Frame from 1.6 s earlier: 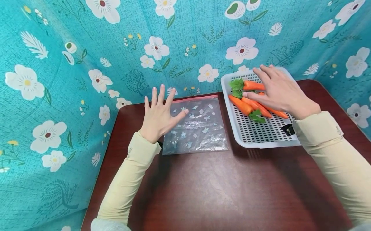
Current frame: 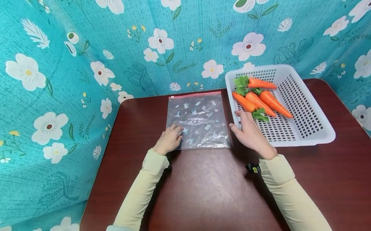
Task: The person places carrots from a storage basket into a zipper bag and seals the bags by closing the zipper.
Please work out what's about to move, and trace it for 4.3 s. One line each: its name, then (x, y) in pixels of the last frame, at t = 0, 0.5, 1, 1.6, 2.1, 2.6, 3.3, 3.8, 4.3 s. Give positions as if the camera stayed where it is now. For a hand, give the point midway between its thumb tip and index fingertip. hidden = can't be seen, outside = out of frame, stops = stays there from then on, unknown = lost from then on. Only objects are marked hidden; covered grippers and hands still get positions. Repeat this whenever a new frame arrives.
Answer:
clear zipper bag with red seal: (198, 121) (197, 121) (197, 124) (201, 136) (201, 138) (201, 140) (199, 149) (200, 154) (201, 155)
left hand: (185, 133) (190, 137) (191, 141) (191, 155) (184, 130) (182, 131) (182, 135) stops

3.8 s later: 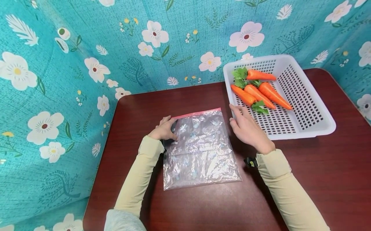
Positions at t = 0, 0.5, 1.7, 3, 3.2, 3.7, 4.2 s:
clear zipper bag with red seal: (199, 150) (199, 151) (198, 135) (199, 123) (201, 125) (207, 127) (212, 127)
left hand: (181, 128) (181, 129) (166, 115) (174, 113) (176, 114) (187, 120) (194, 124)

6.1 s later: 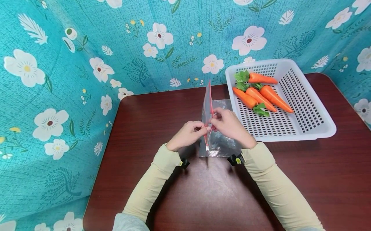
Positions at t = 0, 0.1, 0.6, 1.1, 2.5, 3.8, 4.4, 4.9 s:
left hand: (209, 133) (209, 132) (205, 119) (202, 121) (198, 121) (195, 123) stops
right hand: (214, 117) (214, 117) (217, 113) (218, 114) (231, 114) (236, 115) stops

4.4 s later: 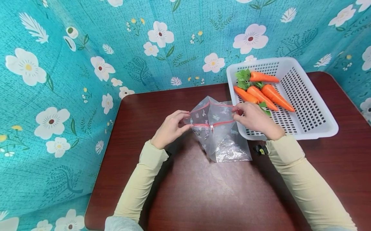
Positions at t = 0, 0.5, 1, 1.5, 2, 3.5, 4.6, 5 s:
right hand: (236, 114) (236, 114) (236, 115) (235, 114) (235, 114) (257, 80) (251, 93) (250, 93)

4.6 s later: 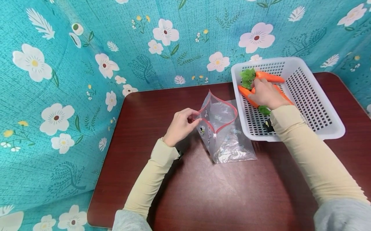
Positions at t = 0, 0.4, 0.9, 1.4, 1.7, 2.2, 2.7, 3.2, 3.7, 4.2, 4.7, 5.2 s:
orange carrot with green leaves: (250, 97) (248, 95) (247, 94) (247, 97) (248, 101) (248, 103) (247, 103) (248, 102) (248, 101) (249, 94) (252, 90) (254, 85)
right hand: (256, 93) (255, 93) (255, 97) (255, 102) (257, 106) (257, 109) (255, 112) (256, 112) (256, 110) (256, 104) (259, 99) (259, 95)

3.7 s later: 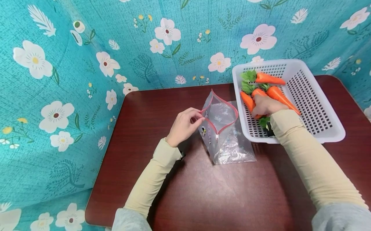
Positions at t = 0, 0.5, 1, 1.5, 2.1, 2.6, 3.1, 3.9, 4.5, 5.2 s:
orange carrot with green leaves: (249, 102) (250, 96) (253, 91) (255, 87) (257, 77) (259, 74) (260, 72) (261, 70) (261, 70) (255, 67)
right hand: (257, 111) (257, 105) (260, 100) (260, 97) (258, 87) (259, 86) (260, 83) (262, 81) (261, 77) (253, 73)

